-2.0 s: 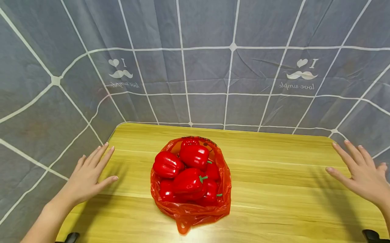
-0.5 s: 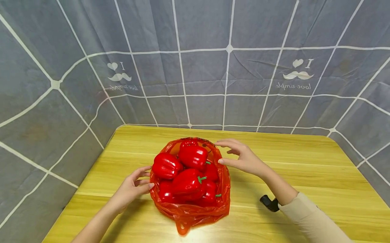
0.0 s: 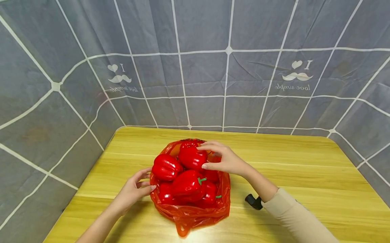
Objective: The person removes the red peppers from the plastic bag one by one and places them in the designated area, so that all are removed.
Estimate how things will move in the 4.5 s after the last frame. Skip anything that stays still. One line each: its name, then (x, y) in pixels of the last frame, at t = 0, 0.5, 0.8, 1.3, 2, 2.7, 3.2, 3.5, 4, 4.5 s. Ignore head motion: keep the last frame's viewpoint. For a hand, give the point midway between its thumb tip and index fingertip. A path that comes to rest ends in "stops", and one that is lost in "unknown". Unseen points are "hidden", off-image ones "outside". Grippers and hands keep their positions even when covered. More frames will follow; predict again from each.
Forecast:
red bell pepper: (193, 158) (192, 158) (193, 158) (192, 157) (205, 147) (225, 144) (236, 143) (241, 142) stops
right hand: (198, 159) (196, 161) (195, 163) (195, 162) (207, 150) (228, 145) (238, 144) stops

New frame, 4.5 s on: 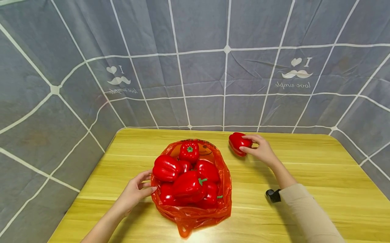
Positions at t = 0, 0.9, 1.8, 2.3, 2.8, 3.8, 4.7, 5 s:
red bell pepper: (241, 144) (238, 141) (236, 138) stops
right hand: (240, 143) (237, 138) (237, 135) (239, 135) (233, 143) (203, 179) (191, 186) (192, 186)

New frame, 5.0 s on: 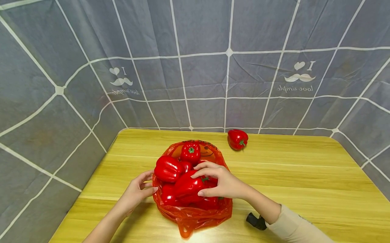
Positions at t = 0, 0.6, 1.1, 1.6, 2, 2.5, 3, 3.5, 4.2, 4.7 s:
red bell pepper: (190, 186) (196, 179) (203, 171) (218, 161) (233, 155) (248, 150) (259, 147) stops
right hand: (193, 186) (200, 178) (209, 171) (225, 161) (240, 155) (255, 149) (265, 144) (268, 144) (265, 143) (264, 143)

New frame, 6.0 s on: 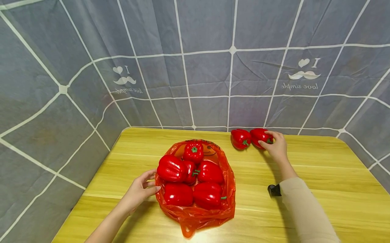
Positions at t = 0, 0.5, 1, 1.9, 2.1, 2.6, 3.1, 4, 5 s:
right hand: (261, 137) (260, 136) (261, 136) (236, 145) (226, 148) (201, 158) (182, 163) (166, 171) (168, 172)

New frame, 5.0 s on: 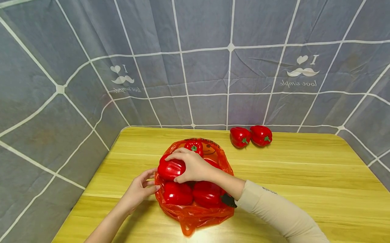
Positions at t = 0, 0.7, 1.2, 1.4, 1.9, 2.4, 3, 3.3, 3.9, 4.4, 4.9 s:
red bell pepper: (172, 167) (177, 166) (186, 160) (192, 157) (203, 151) (214, 148) (235, 145) (246, 146) (266, 149) (279, 150) (284, 154)
right hand: (168, 171) (173, 168) (182, 162) (188, 159) (201, 153) (211, 150) (234, 146) (245, 146) (265, 147) (278, 148) (283, 151)

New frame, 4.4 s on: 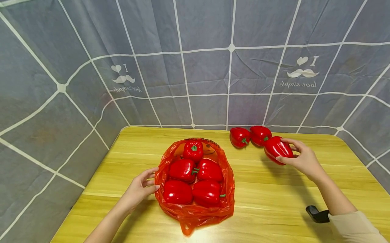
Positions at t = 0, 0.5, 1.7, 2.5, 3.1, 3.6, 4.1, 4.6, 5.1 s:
red bell pepper: (278, 151) (283, 154) (284, 146) (282, 139) stops
right hand: (278, 149) (283, 152) (284, 142) (282, 136) (281, 135) (283, 135) (272, 140) (249, 156) (222, 180)

